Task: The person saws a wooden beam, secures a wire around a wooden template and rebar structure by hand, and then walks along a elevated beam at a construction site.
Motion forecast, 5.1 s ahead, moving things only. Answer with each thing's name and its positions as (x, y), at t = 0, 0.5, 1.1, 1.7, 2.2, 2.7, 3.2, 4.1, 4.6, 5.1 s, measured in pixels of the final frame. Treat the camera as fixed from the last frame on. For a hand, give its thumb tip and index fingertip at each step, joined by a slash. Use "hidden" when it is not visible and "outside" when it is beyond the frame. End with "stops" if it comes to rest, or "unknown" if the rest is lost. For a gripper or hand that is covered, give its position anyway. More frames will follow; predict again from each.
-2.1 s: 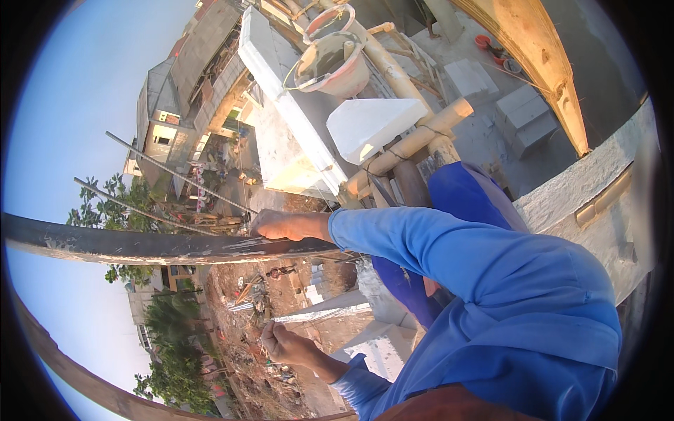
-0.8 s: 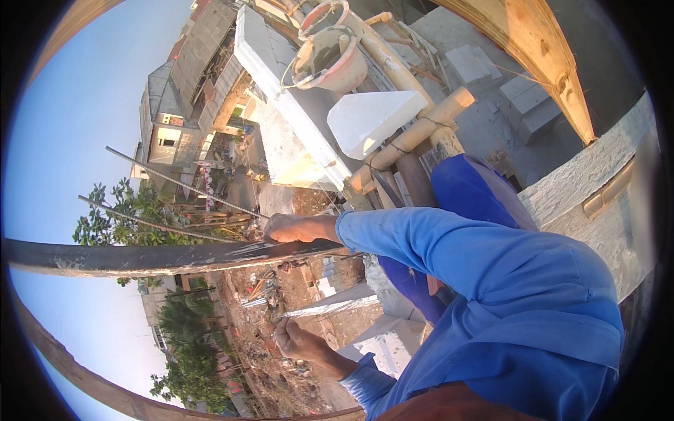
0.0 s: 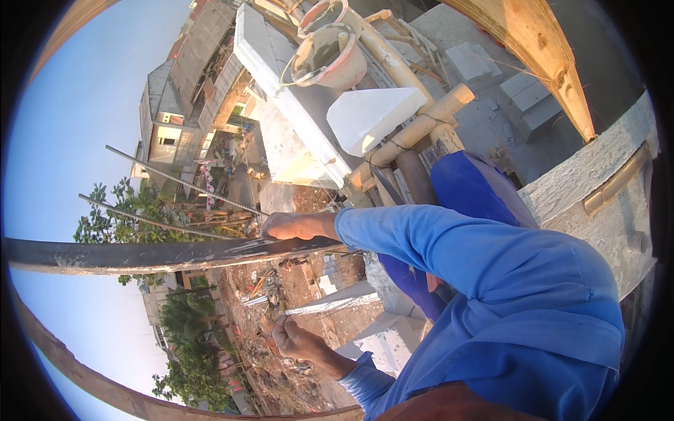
thin white string: (278, 287) (279, 287) (277, 290) (300, 285) (302, 282) (302, 285) (304, 286) (298, 287) (297, 291) (314, 288)
left hand: (286, 324)/(286, 318) (287, 323)/(287, 317) (287, 325)/(286, 318) (303, 317)/(300, 311) (304, 316)/(300, 311) (301, 321)/(300, 314) (304, 322)/(303, 318) (300, 323)/(296, 318) (299, 328)/(295, 323) (313, 323)/(310, 320)
right hand: (272, 236)/(275, 239) (271, 237)/(274, 242) (269, 238)/(272, 243) (270, 227)/(271, 235) (276, 229)/(273, 230) (273, 225)/(270, 230) (273, 223)/(271, 230) (274, 217)/(272, 225) stops

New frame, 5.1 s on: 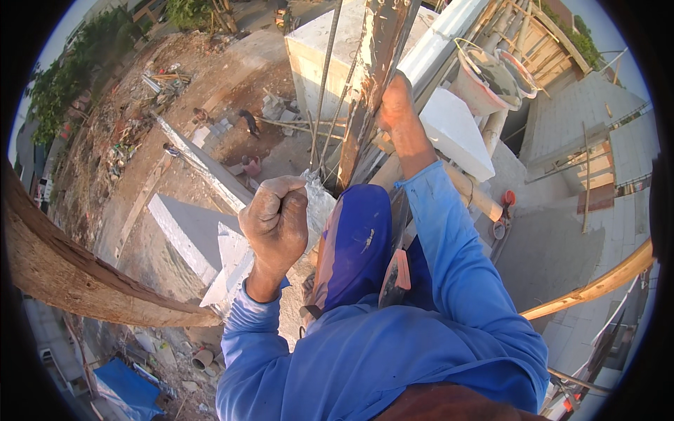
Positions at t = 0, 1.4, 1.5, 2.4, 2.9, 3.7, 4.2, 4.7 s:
thin white string: (324, 158) (397, 104) (399, 105) (385, 165) (370, 190) (475, 116) (449, 101) (442, 101)
left hand: (298, 190)/(302, 184) (446, 135)/(445, 119) (442, 138)/(445, 120) (392, 283)/(372, 232) (284, 314)/(282, 295) (324, 112)/(308, 93) (352, 98)/(347, 81) (346, 93)/(349, 82)
right hand: (371, 69)/(361, 69) (375, 94)/(369, 92) (369, 94)/(364, 92) (365, 89)/(359, 88) (364, 87)/(360, 85) (371, 81)/(365, 81) stops

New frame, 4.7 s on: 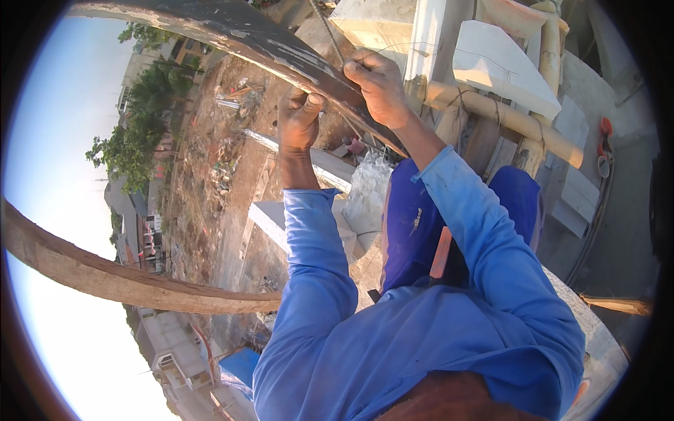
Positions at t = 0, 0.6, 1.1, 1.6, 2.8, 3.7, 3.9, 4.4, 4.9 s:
thin white string: (437, 45) (409, 22) (328, 35) (322, 49) (332, 45) (144, 50) (161, 64) (237, 79) (237, 41)
left hand: (316, 95)/(323, 78) (333, 99)/(325, 81) (308, 33)/(316, 29) (291, 41)/(288, 48) (281, 63)/(285, 57) (134, 53)/(139, 39) (114, 99)/(117, 90) (266, 122)/(265, 125) (258, 57)/(258, 45)
right hand: (345, 65)/(341, 70) (338, 64)/(341, 68) (332, 71)/(336, 73) (328, 74)/(331, 75) (330, 65)/(316, 66) (328, 68)/(313, 66) (328, 68)/(314, 66) (332, 66)/(320, 65) (351, 60)/(331, 60)

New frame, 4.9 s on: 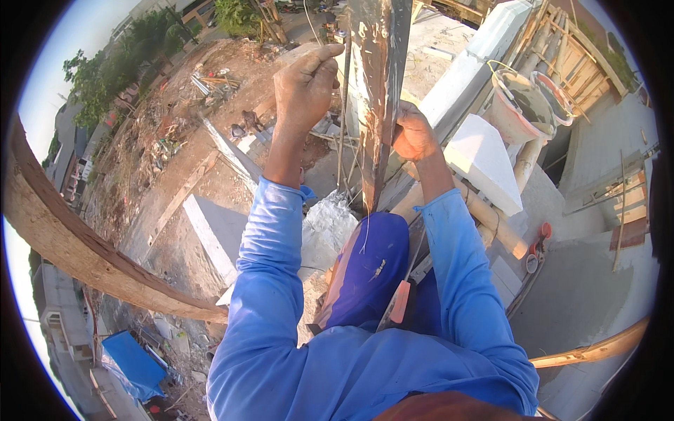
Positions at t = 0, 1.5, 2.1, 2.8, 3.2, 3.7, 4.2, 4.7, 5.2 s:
thin white string: (314, 32) (380, 130) (387, 131) (371, 157) (363, 169) (352, 176) (346, 196) (371, 193) (359, 201)
left hand: (329, 60)/(333, 49) (386, 135)/(388, 130) (396, 138)/(407, 134) (375, 158)/(375, 147) (351, 163)/(353, 156) (183, 117)/(133, 145) (96, 119)/(55, 163) (219, 99)/(201, 90) (112, 95)/(63, 133)
right hand: (394, 110)/(373, 99) (402, 112)/(386, 101) (406, 111)/(391, 106) (400, 109)/(393, 110) (401, 111)/(394, 115) (396, 108)/(389, 114) (403, 103)/(391, 105) (406, 110)/(398, 116) (402, 108)/(398, 118)

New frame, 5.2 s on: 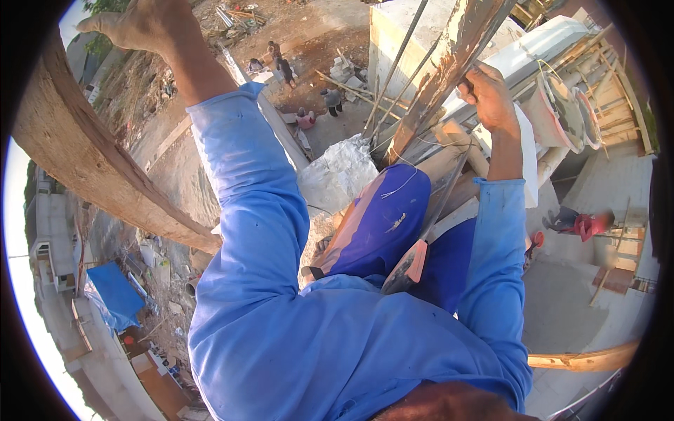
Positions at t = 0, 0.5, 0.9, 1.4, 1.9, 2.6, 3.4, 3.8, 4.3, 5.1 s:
hand saw with orange handle: (428, 233) (428, 233) (428, 233) (428, 233) (428, 233) (428, 233) (420, 213) (302, 233) (305, 218) hidden
thin white string: (421, 139) (424, 137) (445, 95) (452, 81) (460, 74) (465, 74) (422, 160) (402, 195) (447, 144) (465, 48)
right hand: (468, 68)/(461, 76) (473, 71)/(470, 80) (458, 78)/(454, 73) (455, 77)/(466, 81) (461, 74)/(457, 73) (465, 72)/(454, 66) (477, 87)/(461, 66) (476, 81)/(461, 63) (457, 72)/(448, 72) (466, 79)/(454, 72)

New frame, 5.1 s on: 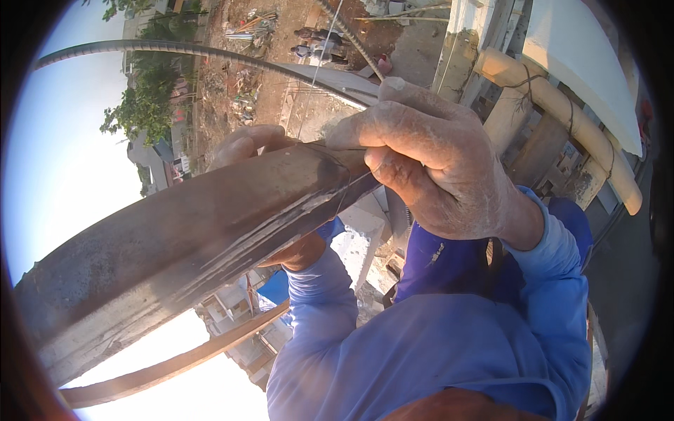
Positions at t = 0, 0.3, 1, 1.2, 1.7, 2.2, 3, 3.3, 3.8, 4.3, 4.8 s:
thin white string: (314, 84) (316, 73) (328, 62) (337, 32) (335, 31) (332, 91) (328, 178) (328, 178) (328, 178) hidden hidden
left hand: (276, 204)/(241, 137) (286, 204)/(286, 119) (338, 147)/(304, 134) (259, 160)/(309, 129) (314, 91)/(350, 105) (280, 103)/(326, 80) (432, 184)/(315, 110) (431, 175)/(322, 105) (435, 172)/(340, 105) (424, 153)/(343, 98) (416, 154)/(358, 104)
right hand: (360, 163)/(347, 137) (365, 147)/(346, 134) (365, 151)/(334, 145) (364, 144)/(328, 133) (482, 141)/(473, 121) (541, 175)/(539, 164) (507, 181)/(502, 168) (506, 182)/(505, 170) (522, 186)/(523, 178) (547, 212)/(551, 193) (556, 218)/(573, 194)

